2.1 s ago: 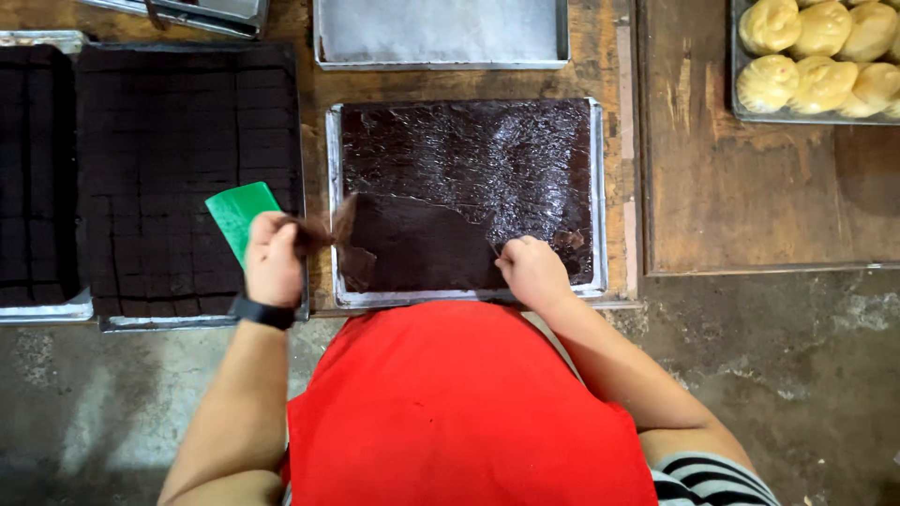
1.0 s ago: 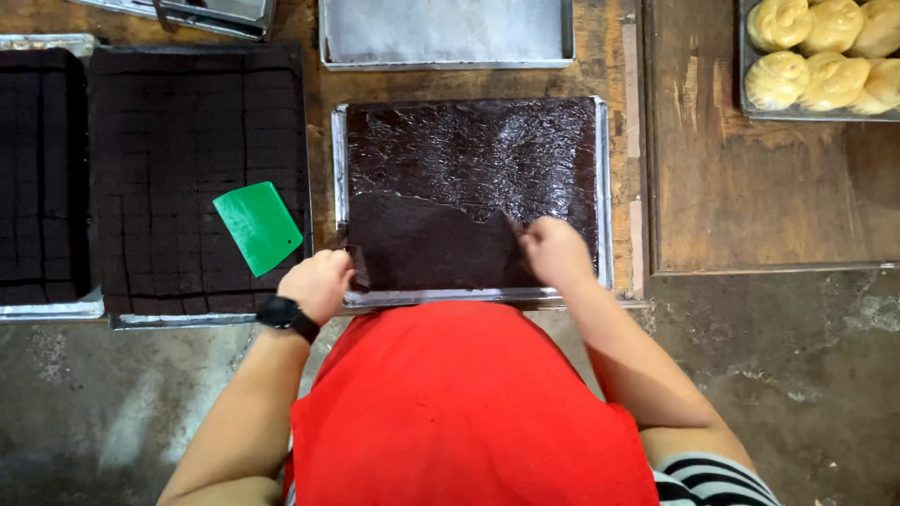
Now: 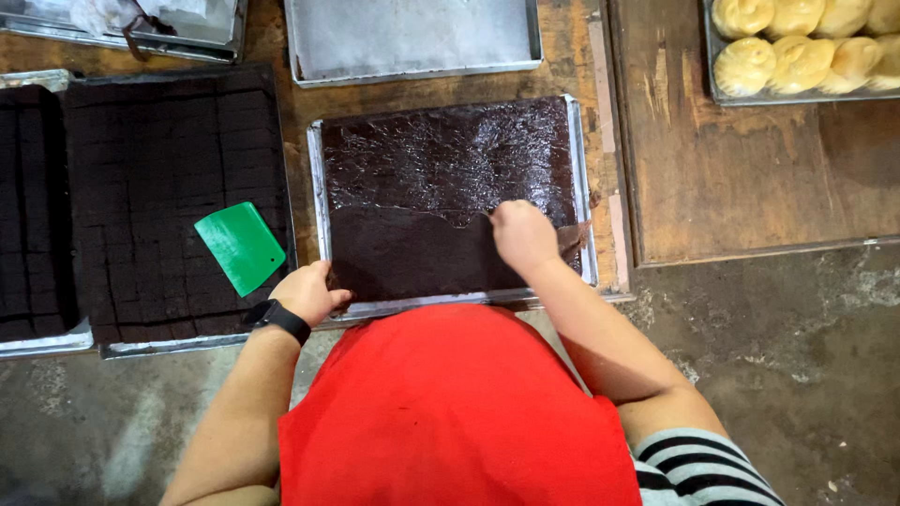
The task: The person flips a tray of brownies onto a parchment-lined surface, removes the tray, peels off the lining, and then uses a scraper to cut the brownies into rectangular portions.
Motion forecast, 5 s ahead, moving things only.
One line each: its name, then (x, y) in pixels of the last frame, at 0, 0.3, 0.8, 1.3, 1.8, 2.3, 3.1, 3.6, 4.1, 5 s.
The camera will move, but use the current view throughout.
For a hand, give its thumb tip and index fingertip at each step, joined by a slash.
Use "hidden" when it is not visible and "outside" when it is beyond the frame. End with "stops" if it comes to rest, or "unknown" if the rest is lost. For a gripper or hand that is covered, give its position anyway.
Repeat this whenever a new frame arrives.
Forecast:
chocolate-stained baking lining: (450, 159) (457, 161) (451, 159) (456, 159) (460, 157) (461, 155) (456, 161) (470, 164) stops
left hand: (349, 295)/(327, 274) (336, 289)/(329, 281) (332, 287)/(314, 290) (343, 315)/(322, 303) (335, 320)/(321, 318) (314, 316)/(306, 309) (315, 320)/(312, 321) (351, 324)/(346, 311) (477, 308)/(478, 305) (496, 266)/(495, 255)
right hand: (495, 217)/(500, 220) (579, 206)/(579, 205) (620, 210)/(624, 203) (576, 256)/(560, 219) (609, 277)/(608, 270) (668, 252)/(662, 232) (619, 242)/(620, 217) (627, 217)/(635, 207) (618, 228)/(623, 222) (509, 273)/(515, 245)

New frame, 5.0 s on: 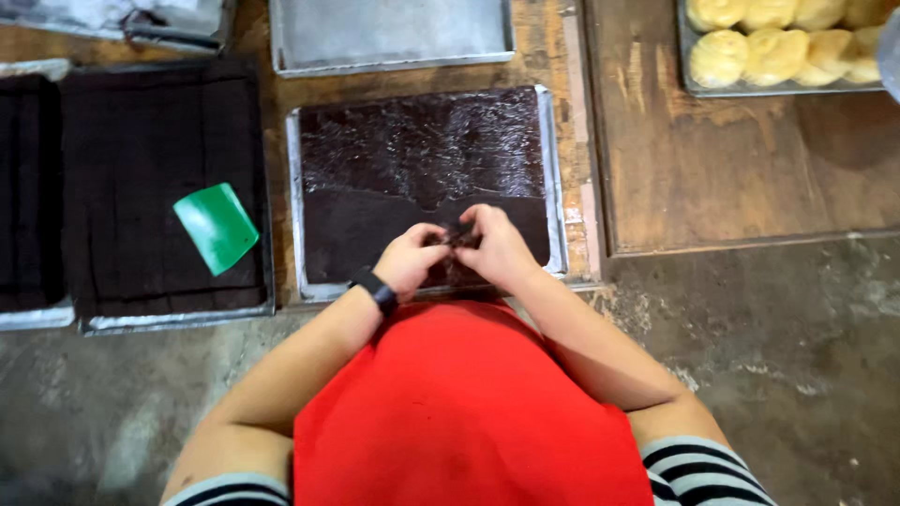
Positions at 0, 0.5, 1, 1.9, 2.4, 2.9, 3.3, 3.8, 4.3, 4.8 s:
chocolate-stained baking lining: (425, 148) (410, 150) (402, 139) (407, 128) (406, 137) (407, 149) (409, 152) stops
left hand: (451, 244)/(451, 235) (396, 248)/(405, 206) (388, 249)/(399, 204) outside (381, 199)/(382, 188) (391, 203)/(391, 198) (394, 213)/(392, 212) stops
right hand: (462, 250)/(466, 221) (458, 230)/(455, 219) (413, 244)/(407, 218) (460, 233)/(464, 224) (402, 187)/(401, 171) (411, 212)/(414, 207) (415, 222)/(415, 217) (422, 223)/(422, 214) (415, 219)/(418, 211) (409, 218)/(414, 210)

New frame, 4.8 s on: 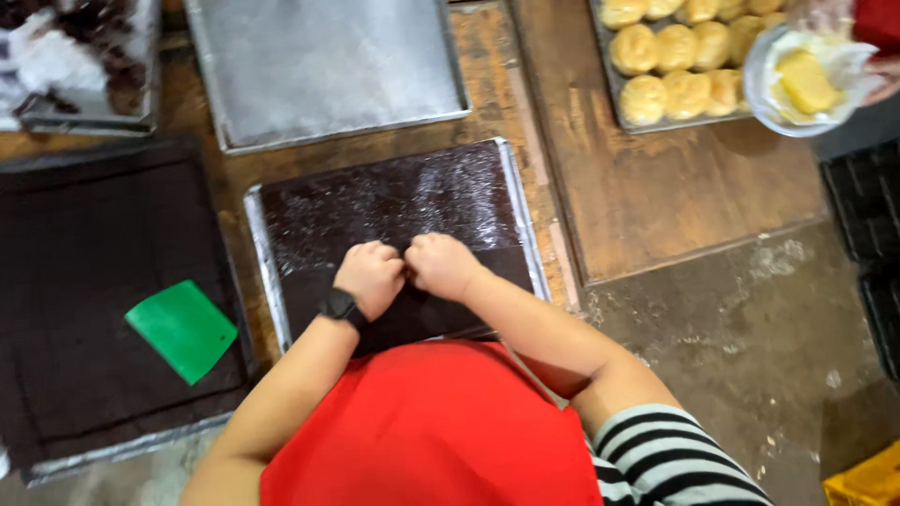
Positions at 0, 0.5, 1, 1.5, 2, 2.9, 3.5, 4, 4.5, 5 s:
chocolate-stained baking lining: (390, 212) (396, 211) (395, 208) (397, 206) (395, 208) (394, 208) (391, 199) (393, 193) (384, 191) (390, 187)
left hand: (402, 276)/(399, 271) (409, 267)/(404, 262) (413, 269)/(405, 253) (408, 264)/(401, 253) (394, 263)/(392, 262) (387, 241)/(377, 227) (339, 228)/(336, 224) (129, 248)/(132, 250) (165, 220)/(160, 208) (408, 237)/(404, 221)
right hand: (414, 276)/(417, 268) (449, 245)/(449, 241) (426, 258)/(426, 256) (426, 242)/(428, 239) (568, 169)/(569, 155) (436, 264)/(444, 262) (437, 252)/(450, 240) (551, 194)/(556, 194) (573, 186)/(565, 182) (519, 208)/(539, 180)

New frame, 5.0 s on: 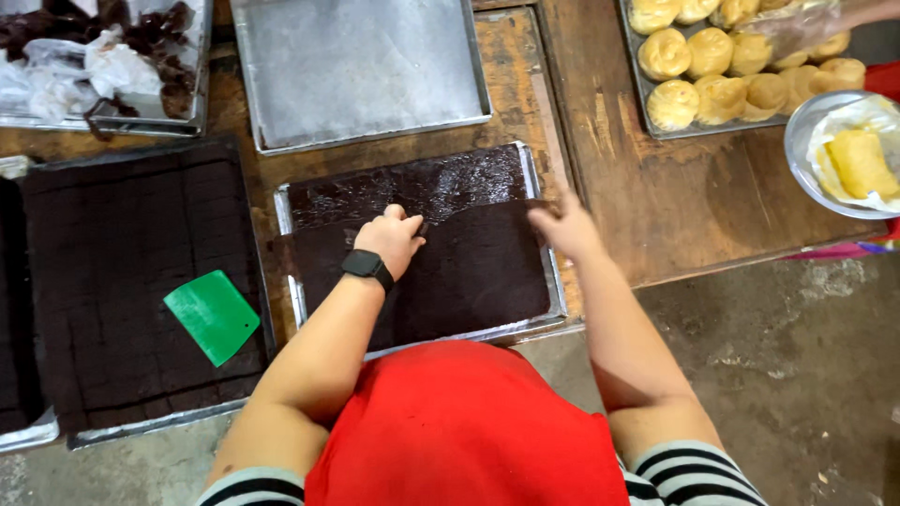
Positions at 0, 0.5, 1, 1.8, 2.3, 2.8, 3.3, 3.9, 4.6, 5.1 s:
chocolate-stained baking lining: (411, 188) (416, 190) (414, 188) (413, 179) (425, 171) (431, 162) (450, 167) (573, 155) (525, 144) (575, 206)
left hand: (422, 238)/(419, 222) (397, 203)/(392, 204) (249, 168)/(258, 173) (320, 190)/(313, 186) (242, 197)/(241, 197) (189, 212)/(193, 213) (281, 258)/(284, 235) (274, 277)/(272, 280) (314, 297)/(301, 307) (301, 315)/(295, 314)
right hand: (535, 214)/(558, 187) (564, 212)/(571, 213) (474, 213)/(465, 199) (434, 220)/(442, 209) (355, 176)/(356, 166) (353, 167)/(357, 162) (417, 133)/(422, 129) (645, 154)/(648, 152) (523, 163)/(515, 124) (582, 210)/(573, 204)

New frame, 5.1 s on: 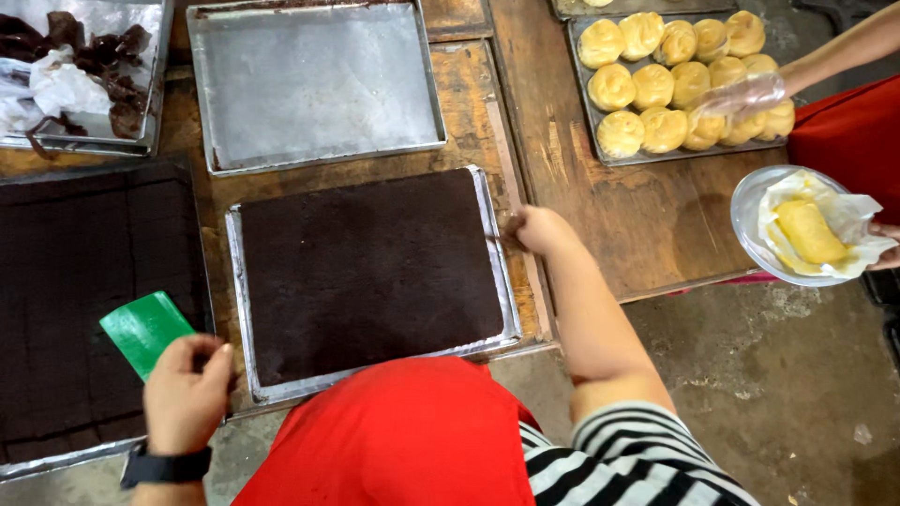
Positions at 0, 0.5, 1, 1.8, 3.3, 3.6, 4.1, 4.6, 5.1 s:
green plastic scraper: (148, 332) (148, 332) (148, 332) (148, 332) (536, 324) (523, 324) (493, 300) (385, 187) (391, 193)
chocolate-stained baking lining: (512, 228) (379, 303) (179, 194) hidden hidden hidden hidden hidden hidden
left hand: (225, 346)/(220, 346) (358, 268)/(380, 276) (126, 150)/(150, 164) (128, 326)/(55, 254) (261, 405)/(260, 393) (146, 364)/(158, 352) (104, 140)/(116, 135) (283, 199)/(275, 185) (291, 198)/(285, 183)
right hand: (524, 232)/(515, 227) (401, 282)/(391, 277) (367, 317)/(377, 270) (434, 344)/(454, 307) (528, 340)/(534, 323) (514, 339)/(520, 326) (487, 310)/(491, 291) (382, 180)/(373, 181) (391, 183)/(376, 179)

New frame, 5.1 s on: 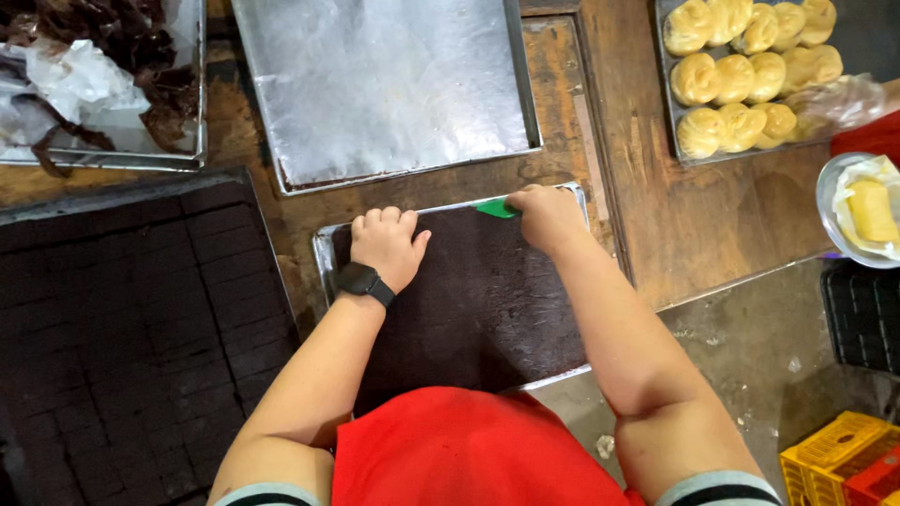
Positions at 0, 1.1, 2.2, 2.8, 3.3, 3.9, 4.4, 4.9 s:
green plastic scraper: (496, 208) (476, 220) (623, 329) (606, 299) (506, 383) (407, 385) (400, 377) (404, 370)
left hand: (427, 232)/(415, 213) (449, 251)/(430, 209) (425, 443)/(359, 381) (429, 439)/(367, 401) (413, 475)/(360, 410) (402, 463)/(360, 404) stops
right hand: (528, 211)/(507, 204) (514, 228)/(495, 223) (635, 330)/(642, 308) (614, 312)/(616, 292) (511, 416)/(522, 391) (399, 445)/(407, 414) (394, 435)/(400, 417) (396, 423)/(399, 399)

